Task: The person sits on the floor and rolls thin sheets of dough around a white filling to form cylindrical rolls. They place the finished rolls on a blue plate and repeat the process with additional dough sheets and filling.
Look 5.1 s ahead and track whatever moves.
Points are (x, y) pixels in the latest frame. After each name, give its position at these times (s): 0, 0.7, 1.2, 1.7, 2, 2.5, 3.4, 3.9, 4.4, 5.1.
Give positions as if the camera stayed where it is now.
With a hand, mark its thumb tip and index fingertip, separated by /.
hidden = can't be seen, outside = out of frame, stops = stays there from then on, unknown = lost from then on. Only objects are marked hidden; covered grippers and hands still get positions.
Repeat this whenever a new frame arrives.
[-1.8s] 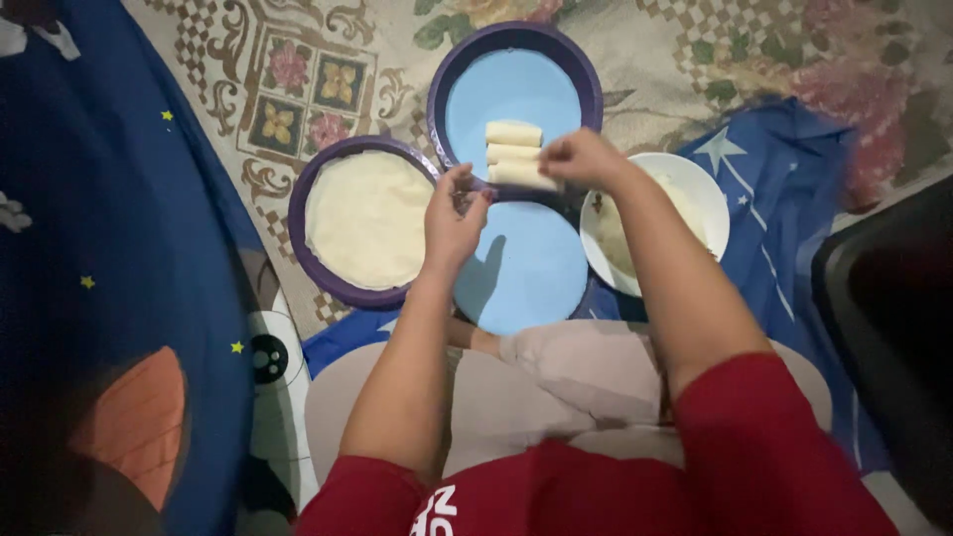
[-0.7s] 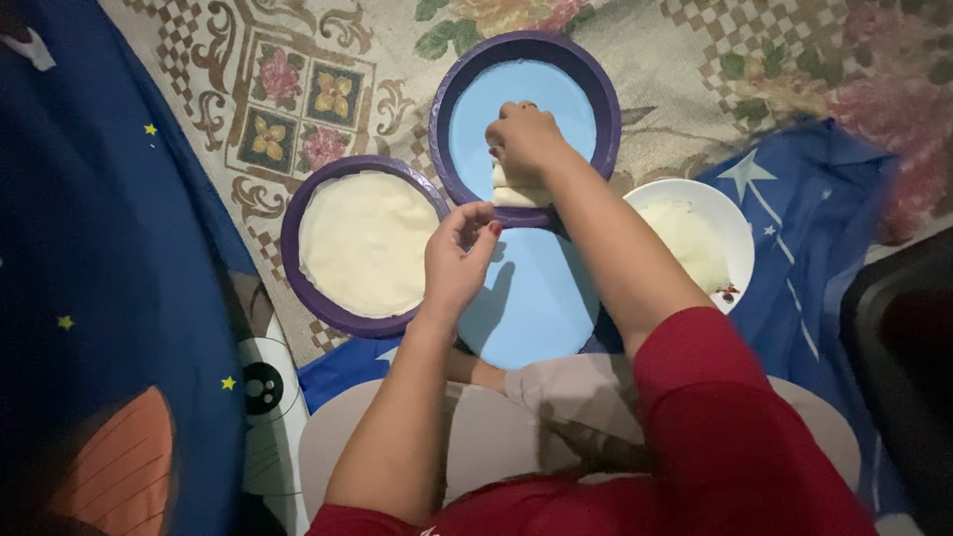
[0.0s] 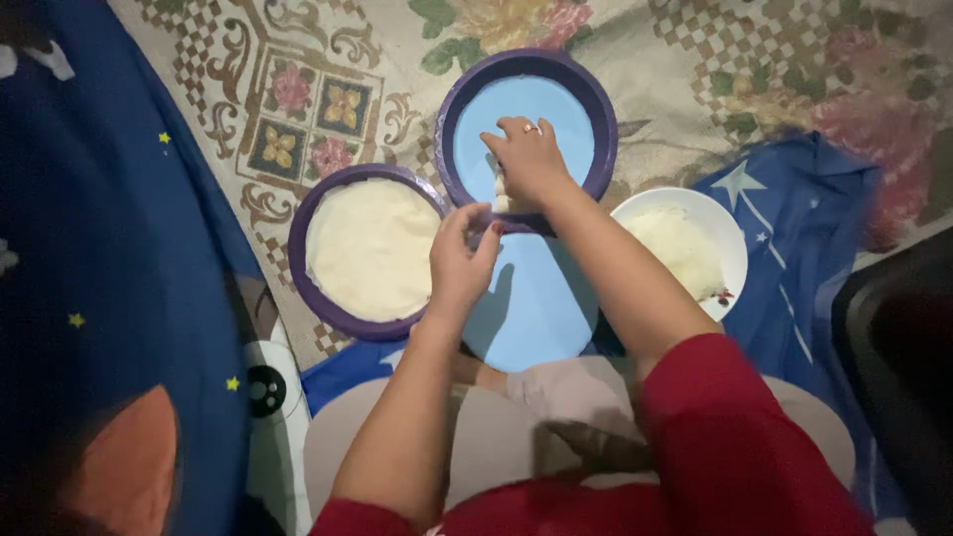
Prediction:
thin round dough sheet: (371, 249) (371, 249) (371, 249) (377, 247) (378, 243) (379, 235) (550, 349) (527, 328) (531, 300) (524, 296)
left hand: (498, 224)/(488, 209) (417, 255)/(413, 248) (419, 271)/(421, 266) (428, 268)/(424, 262) (425, 266)/(426, 264) (409, 251)/(410, 248) (484, 303)/(497, 296) (495, 316)/(484, 313) (519, 324)/(514, 294) (554, 344)/(549, 328)
right hand: (507, 167)/(483, 138) (555, 355)/(540, 321) (562, 327)/(556, 309) (557, 327)/(552, 307) (558, 329)/(552, 310) (556, 325)/(552, 307) (552, 331)/(555, 304) (563, 327)/(558, 327) (573, 285)/(569, 262) (590, 307)/(593, 304)

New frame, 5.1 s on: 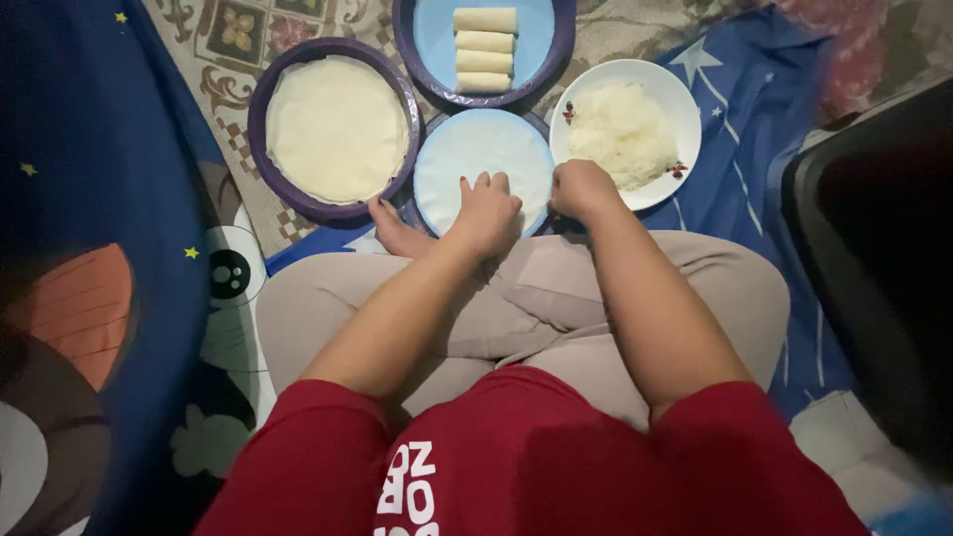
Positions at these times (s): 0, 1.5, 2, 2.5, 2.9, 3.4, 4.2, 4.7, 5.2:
left hand: (515, 226)/(510, 211) (492, 194)/(497, 193) (483, 215)/(488, 154) (481, 211)/(485, 152) (453, 151)/(456, 131) (447, 128)/(454, 129) (440, 97)/(445, 86) (450, 213)/(467, 190) (473, 244)/(475, 203)
right hand: (553, 193)/(557, 192) (539, 202)/(542, 204) (506, 215)/(507, 213) (502, 222)/(497, 224) (505, 215)/(503, 216) (522, 165)/(524, 149) (531, 162)/(521, 140) (524, 208)/(496, 195) (534, 160)/(533, 147)

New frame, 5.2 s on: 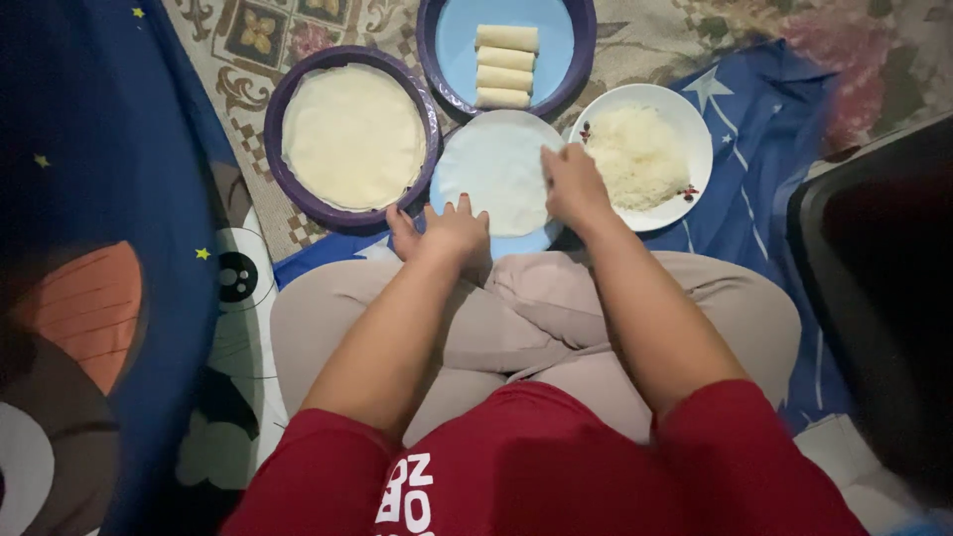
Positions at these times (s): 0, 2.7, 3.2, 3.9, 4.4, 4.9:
left hand: (486, 259)/(489, 219) (388, 221)/(415, 198) (471, 259)/(474, 229) (475, 245)/(481, 222) (471, 245)/(479, 220) (460, 216)/(448, 164)
right hand: (550, 180)/(549, 168) (555, 201)/(544, 185) (545, 209)/(538, 189) (542, 246)/(503, 220) (547, 239)/(513, 214) (561, 203)/(546, 160)

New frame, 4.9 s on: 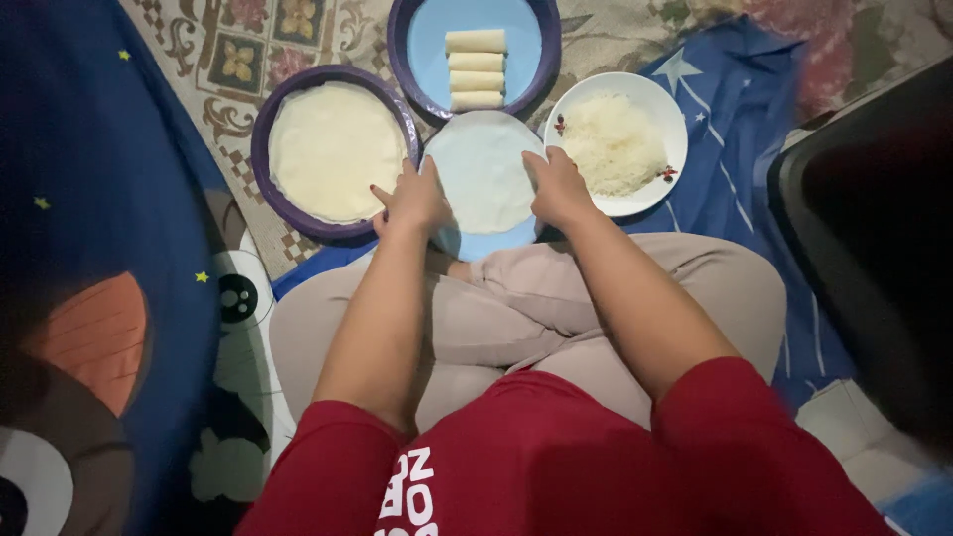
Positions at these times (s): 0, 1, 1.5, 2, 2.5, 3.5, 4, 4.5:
clump of white shredded filling: hidden hidden hidden (603, 140) (638, 120) (640, 137) (645, 142) hidden
left hand: (444, 215)/(429, 167) (455, 178)/(450, 156) (474, 183)/(471, 160) (474, 191)/(476, 168) (478, 191)/(477, 169) (480, 194)/(482, 173) stops
right hand: (542, 194)/(525, 154) (590, 167)/(585, 156) (601, 158)/(596, 150) (605, 145)/(595, 130) (654, 114)/(658, 96) (643, 122)/(653, 112) (647, 135)/(640, 110) (610, 160)/(603, 154)

